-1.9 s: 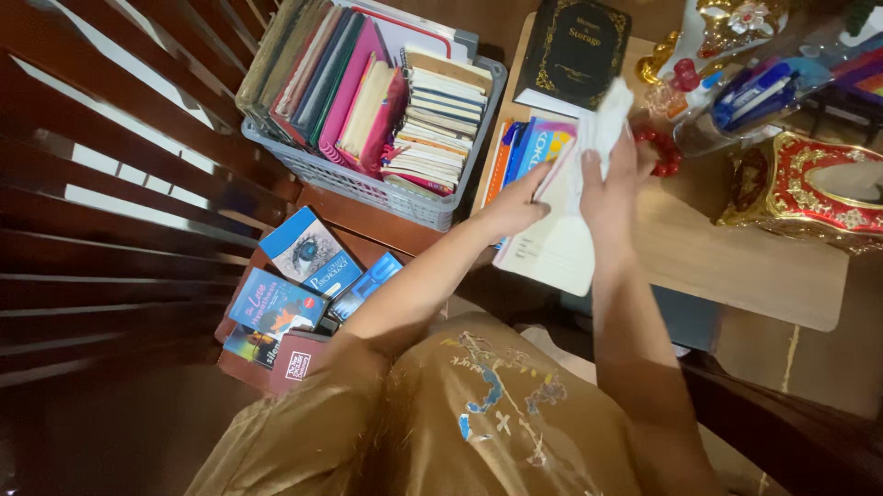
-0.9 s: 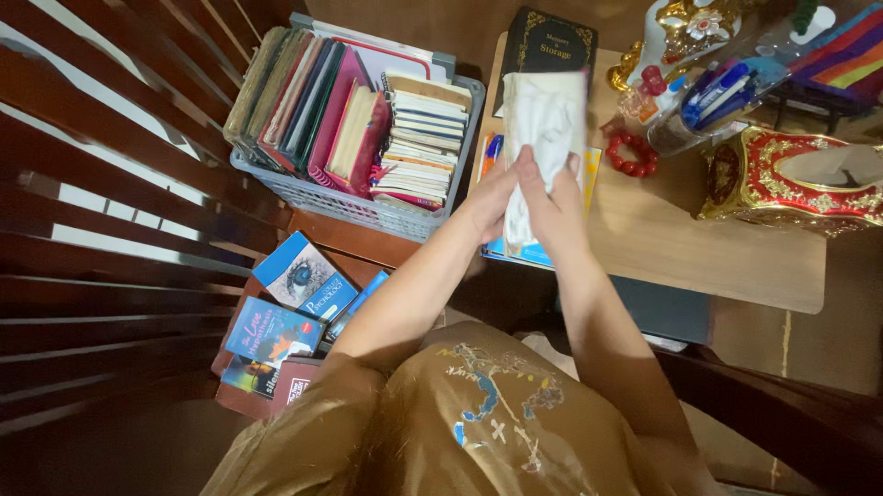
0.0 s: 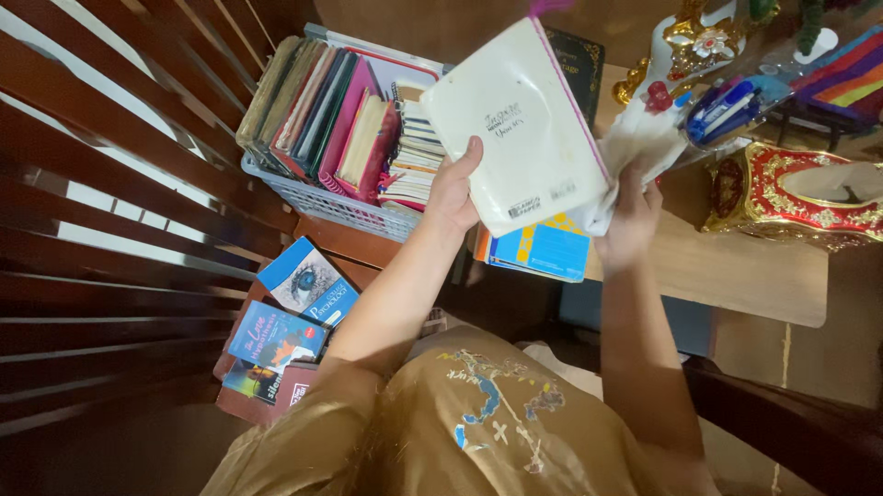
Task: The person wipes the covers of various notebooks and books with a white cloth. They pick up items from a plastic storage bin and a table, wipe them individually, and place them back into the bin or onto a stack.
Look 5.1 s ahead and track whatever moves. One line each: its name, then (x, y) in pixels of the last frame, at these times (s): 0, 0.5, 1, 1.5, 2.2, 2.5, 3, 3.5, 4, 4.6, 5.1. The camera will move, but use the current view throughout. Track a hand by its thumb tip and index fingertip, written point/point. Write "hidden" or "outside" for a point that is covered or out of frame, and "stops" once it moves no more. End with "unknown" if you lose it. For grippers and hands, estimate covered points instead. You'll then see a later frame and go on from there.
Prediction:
white cloth: (635, 154) (520, 188) (547, 112) (549, 78) (494, 108) (480, 118) (476, 135) (446, 165) (417, 186) (407, 195) (440, 141)
cream notebook with pink binding: (516, 128) (476, 148) (451, 132) (455, 140) (472, 137) (456, 148) (444, 169) (433, 188) (412, 197) (418, 189) hidden
left hand: (476, 140)/(492, 120) (413, 145)/(455, 128) (412, 140)/(412, 118) (413, 133)/(407, 109) (452, 128)/(444, 111) (434, 186)/(439, 184) (458, 226)/(441, 222) (455, 227)/(441, 222) (453, 229)/(439, 233) (449, 218)/(434, 219) (411, 199)/(407, 192)
right hand: (635, 162)/(616, 141) (538, 190)/(521, 172) (536, 140)/(539, 118) (533, 101)/(536, 69) (499, 130)/(489, 101) (486, 140)/(485, 116) (478, 155)/(478, 123) (460, 178)/(456, 155) (433, 196)/(435, 180) (425, 196)/(427, 191) (431, 155)/(441, 139)

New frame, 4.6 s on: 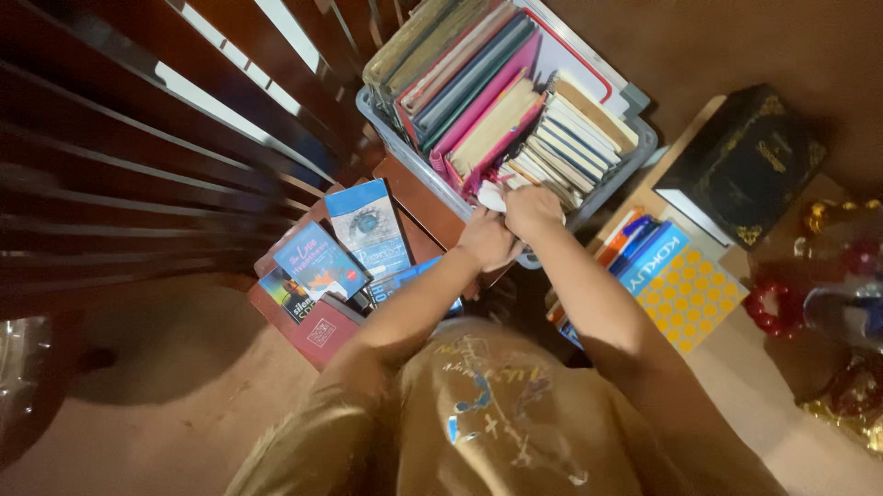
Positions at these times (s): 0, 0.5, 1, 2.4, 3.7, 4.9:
white cloth: (494, 197) (561, 167) (647, 205) (656, 224) stops
left hand: (524, 244)/(507, 235) (494, 200)/(493, 190) (504, 192)/(507, 167) (538, 192)/(530, 158) (511, 162)/(520, 157) (499, 172)/(494, 173)
right hand: (512, 208)/(515, 203) (545, 176)/(562, 164) (628, 211)/(647, 193) (644, 250)/(674, 227) stops

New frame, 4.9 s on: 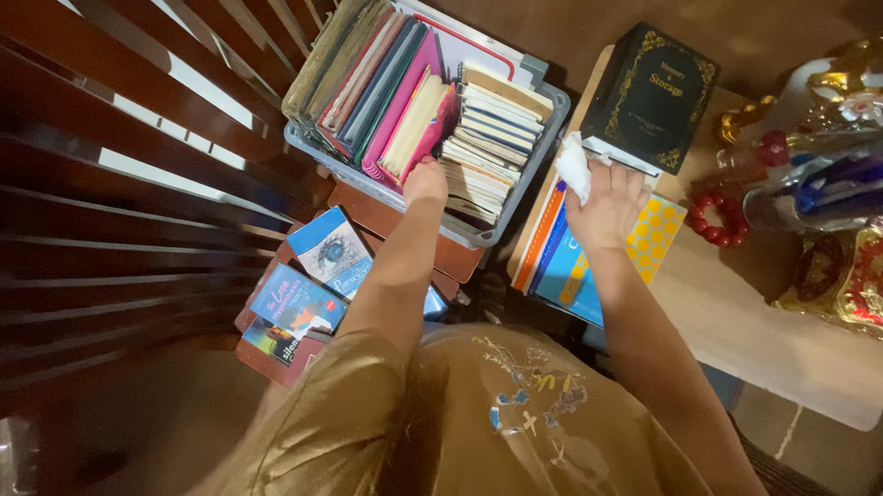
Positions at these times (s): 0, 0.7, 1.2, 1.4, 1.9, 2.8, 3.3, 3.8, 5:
white cloth: (574, 165) (666, 196) (637, 224) (638, 229) (649, 240) (676, 229) (711, 233) (634, 239) (655, 167)
blue and yellow KOKUYO notebook: (610, 248) (620, 246) (629, 249) (624, 256) (618, 272) (617, 265) (596, 322) (596, 322) hidden
black notebook with orange spine: hidden hidden hidden hidden hidden (559, 149) (613, 241) (622, 244) (549, 165)
stack of orange and blue notebooks: (544, 234) (544, 234) (544, 234) (574, 243) (582, 281) (530, 193) (596, 257) (600, 298) (600, 298)
left hand: (429, 166)/(427, 168) (587, 231)/(583, 192) (592, 247)/(587, 206) (567, 238)/(583, 212) (569, 235)/(549, 222) (523, 148)/(508, 124) (575, 226)/(553, 182) (611, 229)/(594, 214) (515, 168)/(522, 153)
right hand: (572, 192)/(589, 162) (638, 218)/(665, 205) (625, 250)/(642, 226) (626, 255)/(642, 235) (635, 256)/(661, 247) (659, 247)/(689, 234) (691, 240)/(722, 231) (609, 263)/(626, 248) (654, 164)/(640, 145)

